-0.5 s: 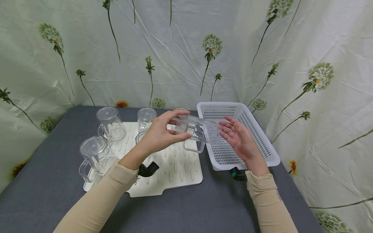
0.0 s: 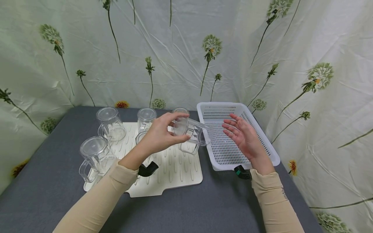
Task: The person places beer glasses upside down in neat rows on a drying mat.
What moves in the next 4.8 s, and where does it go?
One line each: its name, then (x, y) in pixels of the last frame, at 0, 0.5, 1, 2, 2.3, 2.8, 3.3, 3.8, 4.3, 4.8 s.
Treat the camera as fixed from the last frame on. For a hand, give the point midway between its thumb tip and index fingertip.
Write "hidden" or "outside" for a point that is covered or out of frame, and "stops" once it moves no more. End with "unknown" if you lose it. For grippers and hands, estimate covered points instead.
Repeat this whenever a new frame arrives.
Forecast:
clear beer glass with handle: (194, 131) (189, 134) (187, 136) (182, 142) stops
left hand: (188, 127) (186, 129) (185, 131) (183, 135) (184, 137) (185, 139) (186, 138) (187, 137) (187, 138) (183, 134)
right hand: (231, 117) (234, 115) (236, 116) (239, 114) (240, 114) (239, 115) (236, 117) (233, 120) (230, 121) (226, 122)

